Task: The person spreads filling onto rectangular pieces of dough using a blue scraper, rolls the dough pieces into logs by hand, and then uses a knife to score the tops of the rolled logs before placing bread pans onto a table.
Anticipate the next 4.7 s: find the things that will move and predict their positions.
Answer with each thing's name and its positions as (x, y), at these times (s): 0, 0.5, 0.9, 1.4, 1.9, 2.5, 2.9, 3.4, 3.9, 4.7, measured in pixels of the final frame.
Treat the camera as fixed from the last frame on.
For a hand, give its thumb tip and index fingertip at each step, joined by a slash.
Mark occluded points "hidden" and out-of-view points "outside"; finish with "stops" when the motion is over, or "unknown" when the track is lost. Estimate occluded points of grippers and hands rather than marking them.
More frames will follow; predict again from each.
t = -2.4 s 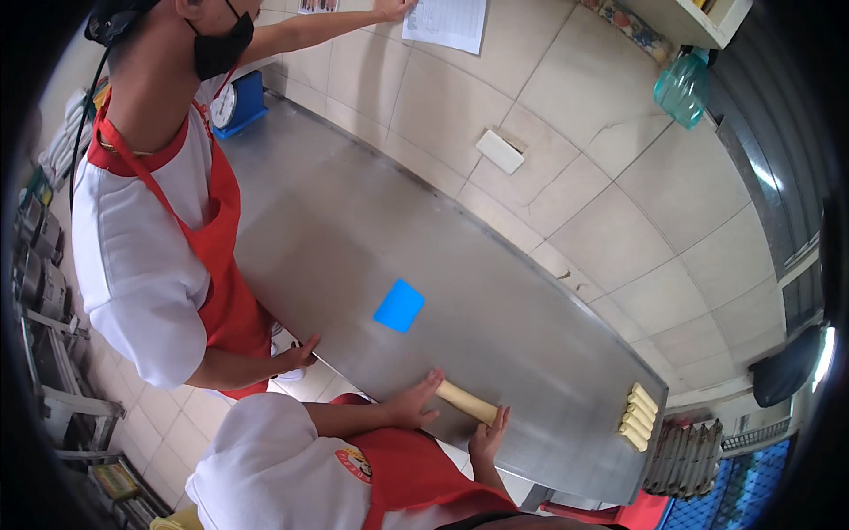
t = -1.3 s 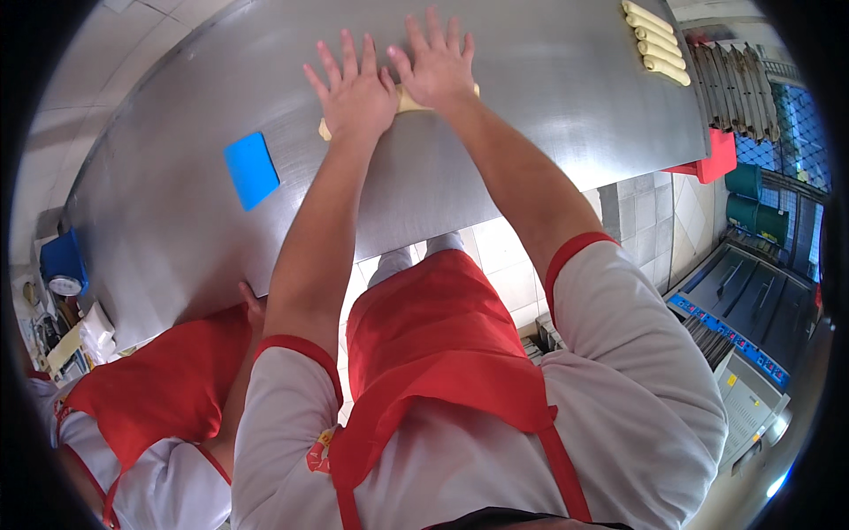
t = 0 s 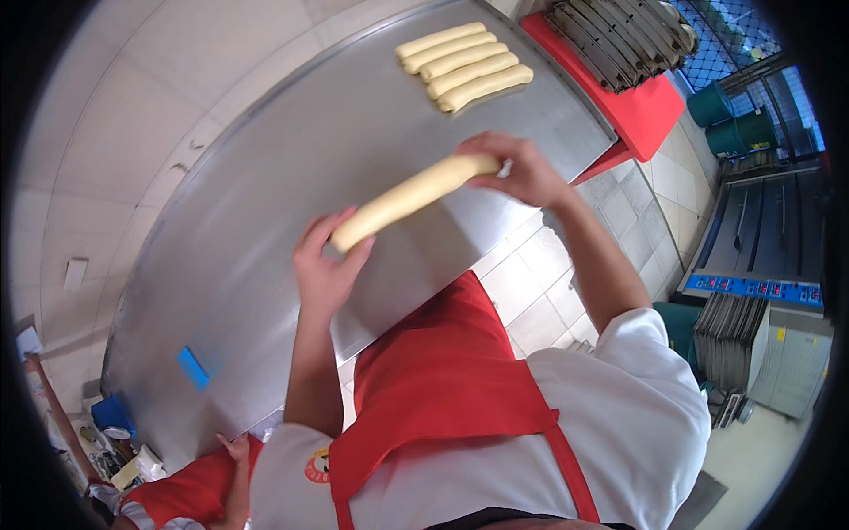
rolled dough log: (414, 193) (491, 103) (498, 101) (496, 100) (496, 100) hidden hidden hidden hidden hidden
left hand: (367, 238)/(350, 208) (454, 135)/(449, 115) (473, 131)/(459, 113) (381, 270)/(362, 259) (348, 455)/(342, 455) (391, 446)/(403, 445) outside outside unknown
right hand: (472, 183)/(458, 153) (532, 101)/(521, 87) (535, 104)/(530, 85) (479, 141)/(473, 118) (306, 355)/(288, 354) (262, 422)/(259, 423) (230, 525)/(230, 525) (249, 527)/(248, 528) (229, 501)/(228, 501) outside

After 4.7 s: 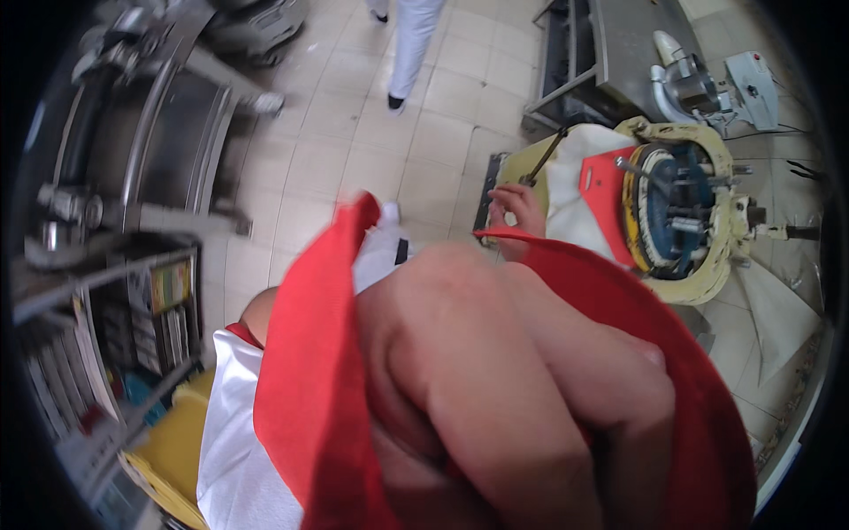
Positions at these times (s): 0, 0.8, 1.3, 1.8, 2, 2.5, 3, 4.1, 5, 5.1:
blue utility knife: hidden outside outside outside outside outside outside (270, 110) (314, 463) (336, 513)
left hand: outside outside outside outside outside outside outside (497, 101)/(500, 101) (477, 367)/(478, 359) (465, 374)/(467, 365)
right hand: (496, 210)/(496, 197) (573, 5)/(573, 2) outside outside outside outside outside (267, 118)/(280, 97) (322, 453)/(319, 443) (338, 507)/(335, 499)

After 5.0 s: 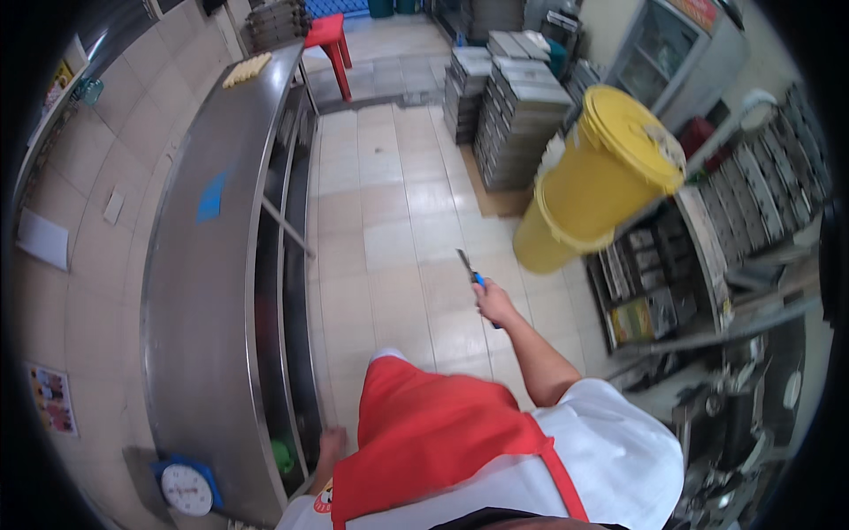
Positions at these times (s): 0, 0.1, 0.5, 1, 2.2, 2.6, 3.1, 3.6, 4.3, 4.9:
blue utility knife: (479, 282) (439, 214) (488, 216) (450, 119) (263, 52) (260, 63) (265, 55) (263, 55) (259, 54) (253, 62)
left hand: (343, 428)/(345, 431) (347, 407)/(349, 414) (312, 235)/(311, 240) (306, 92)/(304, 95) (253, 83)/(251, 88) (255, 82)/(254, 85) (260, 77)/(255, 79) (264, 72)/(259, 73) (253, 77)/(250, 80) (252, 80)/(249, 82)
right hand: (469, 290)/(473, 295) (434, 216)/(439, 224) (490, 227)/(492, 229) (451, 128)/(456, 131) (274, 56)/(263, 59) (273, 66)/(262, 71) (277, 60)/(266, 65) (276, 58)/(266, 63) (271, 57)/(260, 62) (264, 65)/(254, 71)

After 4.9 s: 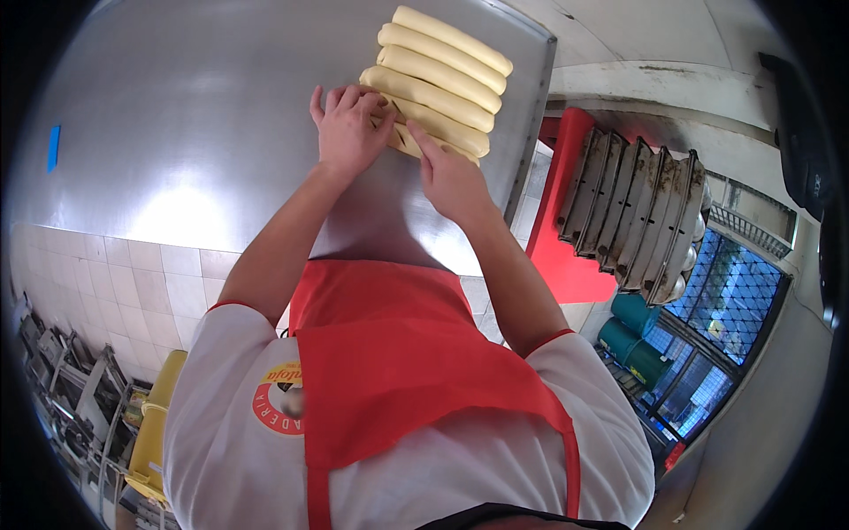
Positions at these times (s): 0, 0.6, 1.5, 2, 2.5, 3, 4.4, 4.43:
blue utility knife: (418, 135) (449, 141) (414, 99) (432, 118) (461, 125) (493, 155) (475, 102) (475, 111)
left hand: (382, 115)/(375, 102) (413, 124)/(406, 109) (366, 80)/(356, 72) (393, 93)/(383, 78) (421, 102)/(412, 87) (450, 115)/(438, 95) (440, 85)/(432, 70) (442, 87)/(434, 71)
right hand: (426, 164)/(414, 127) (458, 172)/(446, 136) (425, 131)/(412, 94) (443, 142)/(429, 109) (471, 150)/(457, 119) (499, 174)/(488, 142) (485, 135)/(472, 103) (485, 134)/(473, 102)

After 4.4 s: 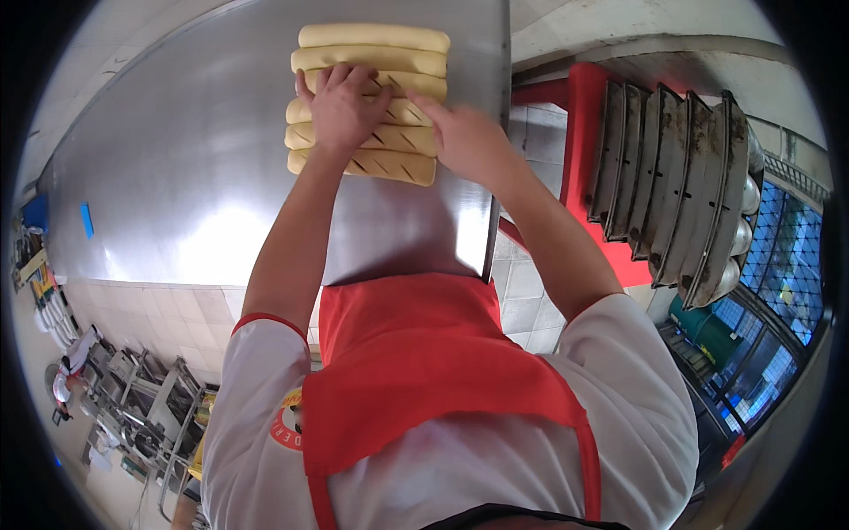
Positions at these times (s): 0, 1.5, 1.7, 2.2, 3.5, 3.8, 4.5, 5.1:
blue utility knife: (421, 105) (400, 74) (425, 80) (465, 98) (425, 68) (441, 67) (389, 210) (201, 318)
left hand: (381, 89)/(369, 75) (360, 65)/(346, 52) (374, 64)/(358, 52) (408, 70)/(392, 55) (363, 42)/(351, 30) (386, 43)/(372, 28) (387, 209)/(414, 205) (201, 336)/(207, 301)
right hand: (439, 128)/(415, 96) (420, 94)/(395, 66) (436, 96)/(409, 64) (484, 114)/(459, 81) (439, 83)/(410, 52) (455, 85)/(428, 55) (386, 260)/(401, 200) (221, 340)/(215, 321)

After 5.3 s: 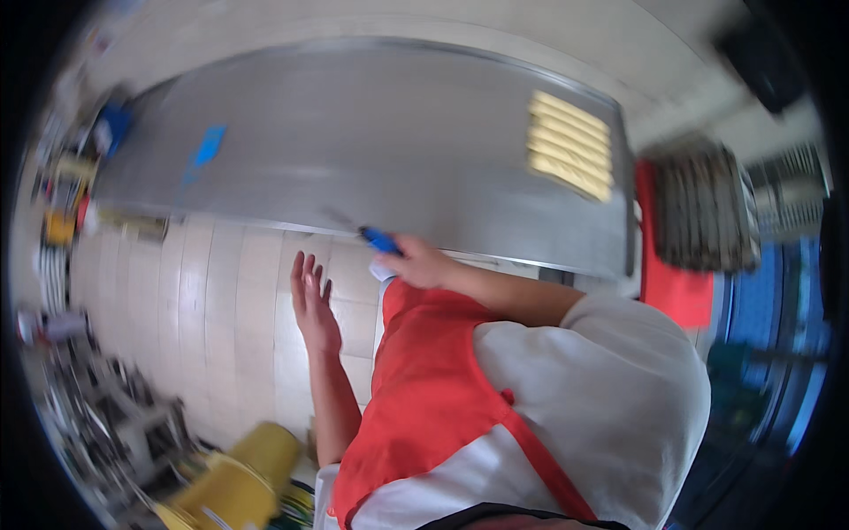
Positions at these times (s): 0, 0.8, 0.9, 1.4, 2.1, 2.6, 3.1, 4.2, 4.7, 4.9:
blue utility knife: (377, 238) (107, 264) (104, 268) (83, 241) (78, 263) (79, 196) hidden hidden hidden hidden
left hand: (310, 272)/(303, 254) (313, 390)/(318, 387) (304, 378)/(310, 376) (112, 337)/(111, 335) (79, 259)/(84, 260) (81, 200)/(85, 199) (101, 227)/(102, 228) (221, 347)/(226, 339) (279, 298)/(282, 285) (325, 294)/(338, 291)
right hand: (375, 256)/(382, 258) (99, 261)/(103, 272) (96, 265)/(99, 275) (81, 243)/(81, 244) (88, 247)/(93, 247) (113, 258)/(119, 257) (118, 306)/(123, 310) (159, 395)/(157, 391) (354, 498)/(354, 497) (450, 526)/(446, 521)

